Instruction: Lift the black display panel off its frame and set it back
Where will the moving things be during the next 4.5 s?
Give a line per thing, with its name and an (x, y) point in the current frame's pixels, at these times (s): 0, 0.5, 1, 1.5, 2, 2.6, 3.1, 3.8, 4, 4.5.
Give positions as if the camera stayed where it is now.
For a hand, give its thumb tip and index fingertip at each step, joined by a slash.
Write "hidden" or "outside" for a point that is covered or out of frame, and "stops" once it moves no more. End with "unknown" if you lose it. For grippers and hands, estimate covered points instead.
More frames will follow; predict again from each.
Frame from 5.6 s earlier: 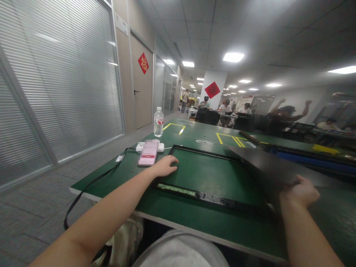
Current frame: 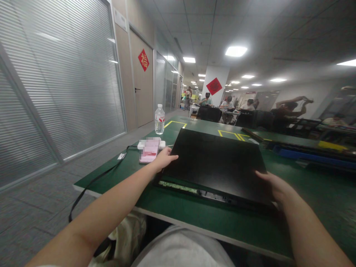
right hand: (253, 174)/(253, 171) (253, 174)/(252, 171) (252, 174)/(251, 170) (251, 174)/(251, 171) (251, 174)/(250, 171) (251, 174)/(250, 170) (251, 174)/(250, 170) (250, 174)/(250, 171) (249, 174)/(249, 171) (255, 175)/(256, 162)

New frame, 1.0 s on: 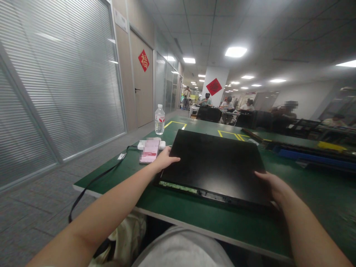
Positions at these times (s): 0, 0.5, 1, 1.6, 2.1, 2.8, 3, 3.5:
right hand: (252, 174)/(251, 170) (251, 174)/(250, 171) (251, 174)/(250, 171) (251, 175)/(250, 171) (250, 175)/(250, 170) (249, 174)/(250, 171) (249, 174)/(249, 171) (255, 175)/(256, 162)

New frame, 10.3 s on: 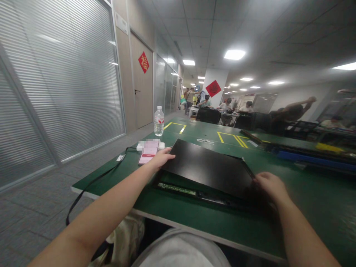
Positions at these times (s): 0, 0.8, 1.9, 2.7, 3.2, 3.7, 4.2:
left hand: (177, 158)/(179, 150) (175, 162)/(175, 161) (174, 164)/(171, 164) (166, 162)/(172, 163) (170, 162)/(173, 163) (170, 163)/(173, 164) (175, 164)/(172, 164)

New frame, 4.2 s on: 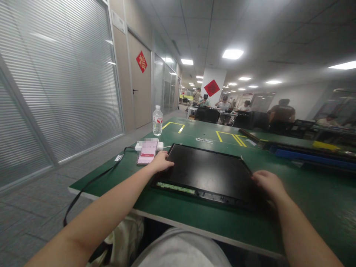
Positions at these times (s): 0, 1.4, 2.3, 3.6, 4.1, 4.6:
left hand: (174, 164)/(171, 164) (172, 185)/(182, 167) (176, 175)/(180, 163) (165, 161)/(171, 157) (166, 160)/(173, 154) (170, 156)/(171, 147)
right hand: (255, 176)/(253, 177) (255, 176)/(254, 178) (255, 176)/(253, 177) (253, 183)/(248, 179) stops

